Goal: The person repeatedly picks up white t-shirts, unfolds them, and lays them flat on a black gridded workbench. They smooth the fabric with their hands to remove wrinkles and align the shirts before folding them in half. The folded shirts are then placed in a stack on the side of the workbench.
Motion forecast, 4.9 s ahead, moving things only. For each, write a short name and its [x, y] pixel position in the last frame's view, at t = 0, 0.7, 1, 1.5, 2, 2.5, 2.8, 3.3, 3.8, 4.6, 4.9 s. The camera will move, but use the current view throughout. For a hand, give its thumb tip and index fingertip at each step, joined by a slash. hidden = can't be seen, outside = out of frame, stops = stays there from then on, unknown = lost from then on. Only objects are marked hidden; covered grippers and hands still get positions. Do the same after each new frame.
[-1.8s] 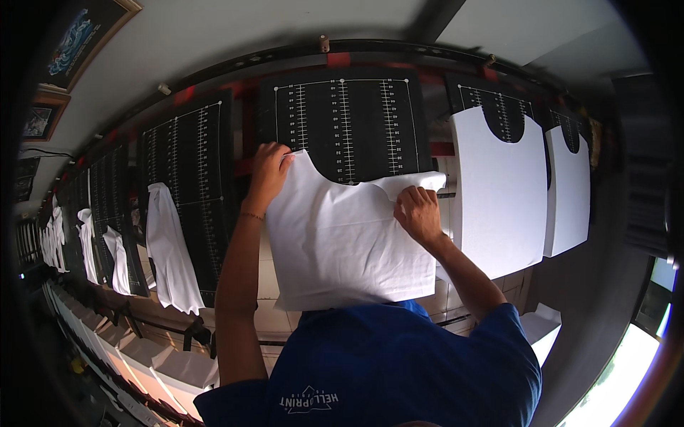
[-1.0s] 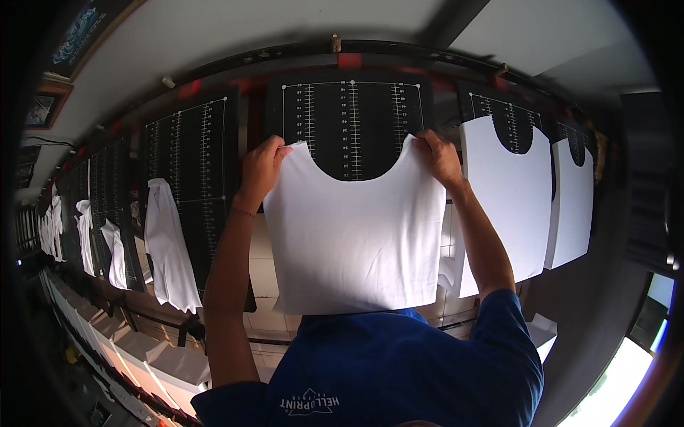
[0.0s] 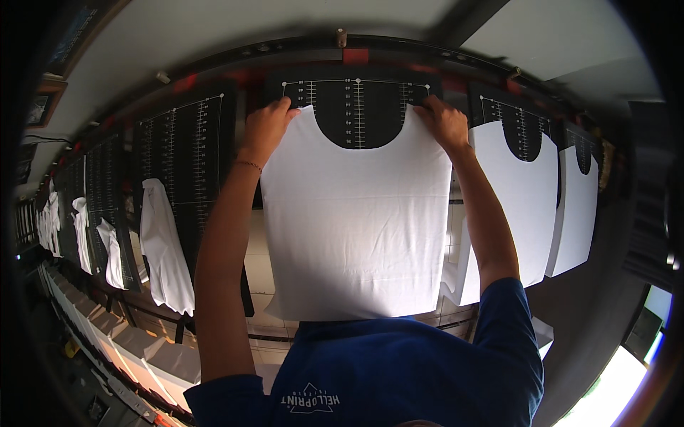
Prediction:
white t-shirt: [356, 219] [355, 223] [356, 224] [356, 227] [356, 227] [355, 223] [357, 225] [359, 239] [330, 255] stops
white t-shirt: [164, 248] [164, 248] [164, 248] [164, 248] [164, 248] [164, 248] [164, 248] [164, 248] [164, 248] [176, 264] [161, 277]
left hand: [292, 109]/[279, 106] [265, 263]/[286, 261] [263, 271]/[281, 266] [267, 239]/[286, 233] [273, 267]/[290, 263] [305, 340]/[310, 342] [310, 346]/[315, 348] [276, 329]/[279, 330] [194, 293]/[180, 288] [179, 329]/[184, 329] [146, 329]/[151, 326]
right hand: [423, 108]/[430, 103] [440, 265]/[421, 260] [440, 273]/[425, 268] [440, 247]/[433, 239] [348, 215]/[352, 182] [260, 177]/[258, 136] [348, 298]/[324, 274] [390, 261]/[386, 226] [249, 333]/[246, 320] [177, 274]/[185, 270] [186, 273]/[186, 274]

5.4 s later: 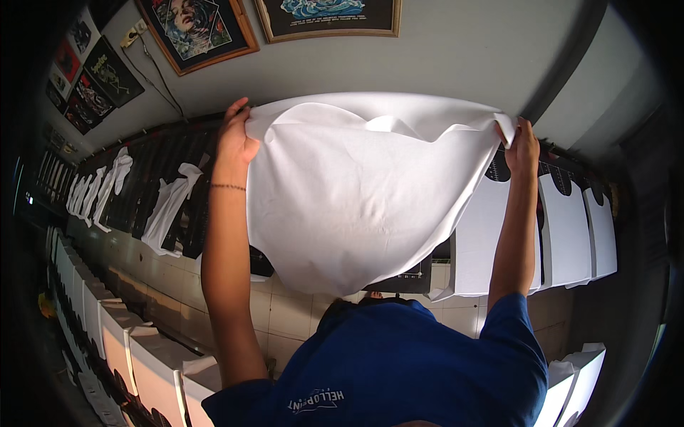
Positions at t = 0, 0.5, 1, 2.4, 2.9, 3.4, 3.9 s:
white t-shirt: [358, 192] [399, 170] [369, 220] [370, 228] [369, 213] [369, 211] [369, 218]
left hand: [242, 107]/[241, 98] [247, 165]/[250, 156] [284, 276]/[281, 265] [338, 169]/[339, 164] [341, 148]/[340, 148] [342, 146]/[341, 145] [317, 172]/[314, 170]
right hand: [527, 119]/[520, 119] [570, 209]/[558, 199] [461, 316]/[456, 324] [414, 177]/[417, 171] [417, 158]/[420, 158] [416, 153]/[419, 154] [446, 193]/[442, 199]

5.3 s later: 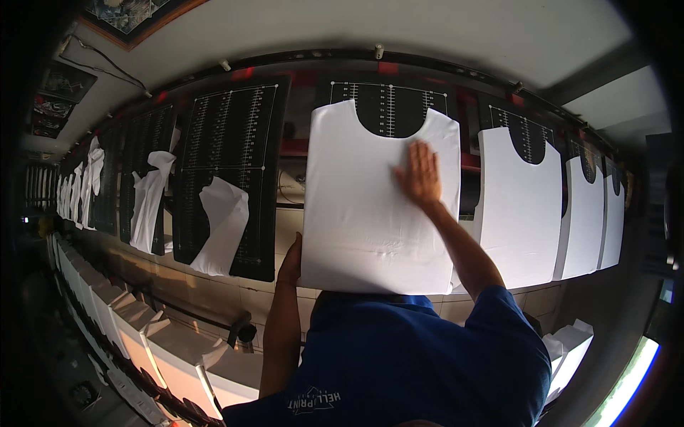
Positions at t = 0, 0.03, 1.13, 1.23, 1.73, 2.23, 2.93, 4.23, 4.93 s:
white t-shirt: [379, 208] [377, 208] [379, 204] [377, 207] [373, 207] [395, 206] stops
white t-shirt: [223, 226] [223, 226] [223, 226] [223, 226] [221, 230] [222, 236] [214, 217] [184, 167] [197, 208]
left hand: [296, 232]/[315, 233] [295, 227]/[314, 228] [310, 274]/[301, 265] [302, 276]/[291, 267] [209, 263]/[197, 258] [206, 239]/[205, 242] [200, 260]/[193, 254] [72, 119]/[81, 110] [145, 251]/[155, 249]
right hand: [385, 184]/[394, 156] [370, 198]/[378, 168] [422, 115]/[431, 93] [416, 128]/[425, 103] [414, 220]/[433, 196] [289, 234]/[306, 221] [242, 260]/[252, 258] [270, 70]/[282, 50] [284, 294]/[274, 282]

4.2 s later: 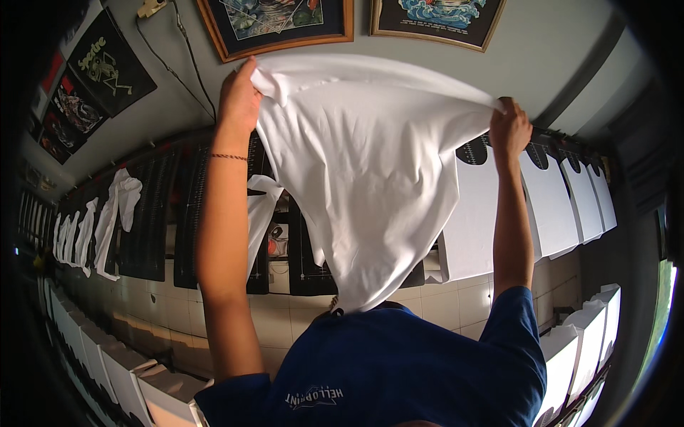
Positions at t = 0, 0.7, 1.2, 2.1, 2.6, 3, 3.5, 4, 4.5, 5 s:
white t-shirt: [369, 165] [360, 211] [351, 220] [351, 238] [353, 232] [350, 219] [350, 209] [350, 213] [351, 212] [353, 218]
white t-shirt: [260, 213] [260, 213] [260, 213] [225, 228] [200, 232] stops
left hand: [251, 57]/[259, 59] [256, 272]/[264, 274] [284, 280]/[299, 280] [219, 234]/[219, 234] [308, 178]/[308, 171] [311, 176]/[309, 175] [314, 149]/[305, 150] [313, 152]/[304, 149] [285, 224]/[287, 227] [273, 226]/[268, 225]
right hand: [503, 107]/[503, 100] [451, 276]/[443, 267] [425, 263]/[419, 268] [420, 265]/[429, 274] [385, 176]/[387, 167] [390, 175]/[391, 172] [390, 149]/[393, 147] [390, 147]/[394, 143] [423, 230]/[420, 238] [435, 223]/[439, 226]

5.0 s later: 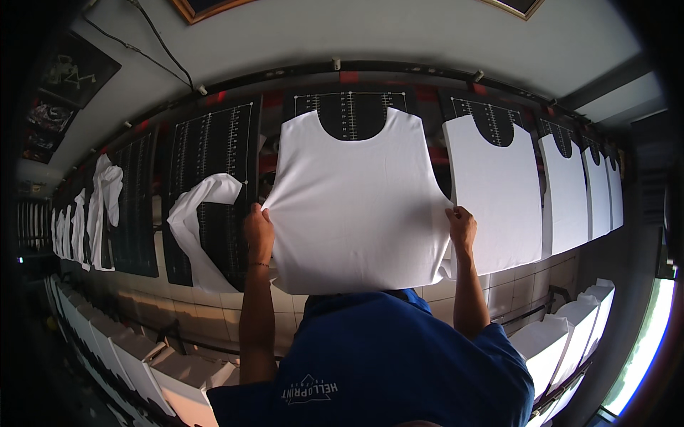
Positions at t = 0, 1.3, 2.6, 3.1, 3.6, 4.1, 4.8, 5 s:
white t-shirt: [358, 208] [354, 208] [358, 206] [347, 210] [335, 215] stops
white t-shirt: [187, 219] [187, 219] [187, 219] [187, 219] [201, 230] [226, 243] [208, 240] [221, 236]
left hand: [266, 210]/[259, 208] [294, 273]/[303, 270] [287, 317]/[293, 320] [192, 281]/[191, 280] [205, 266]/[201, 268] [207, 274]/[203, 270] [141, 235]/[143, 222] [192, 247]/[198, 249]
right hand: [450, 209]/[453, 211] [365, 251]/[358, 223] [389, 123]/[393, 99] [375, 279]/[381, 251] [236, 275]/[239, 259] [274, 244]/[276, 246] [273, 234]/[270, 234] [265, 234]/[267, 231]

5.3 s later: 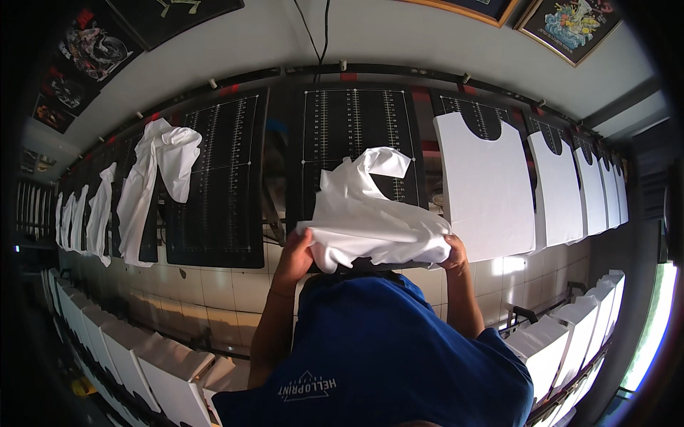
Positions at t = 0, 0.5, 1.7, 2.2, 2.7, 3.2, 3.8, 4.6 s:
white t-shirt: [369, 216] [384, 185] [357, 193] [358, 218] [359, 199] [356, 197] stops
left hand: [307, 230]/[318, 217] [255, 131]/[262, 128] [273, 273]/[272, 275] [278, 309]/[279, 310] [316, 141]/[315, 126] [318, 126]/[315, 126] [312, 110]/[304, 112] [283, 161]/[280, 161]
right hand: [444, 237]/[427, 225] [531, 168]/[507, 149] [442, 265]/[438, 264] [428, 307]/[429, 308] [406, 140]/[407, 124] [405, 127]/[407, 125] [400, 110]/[402, 108] [430, 159]/[432, 157]

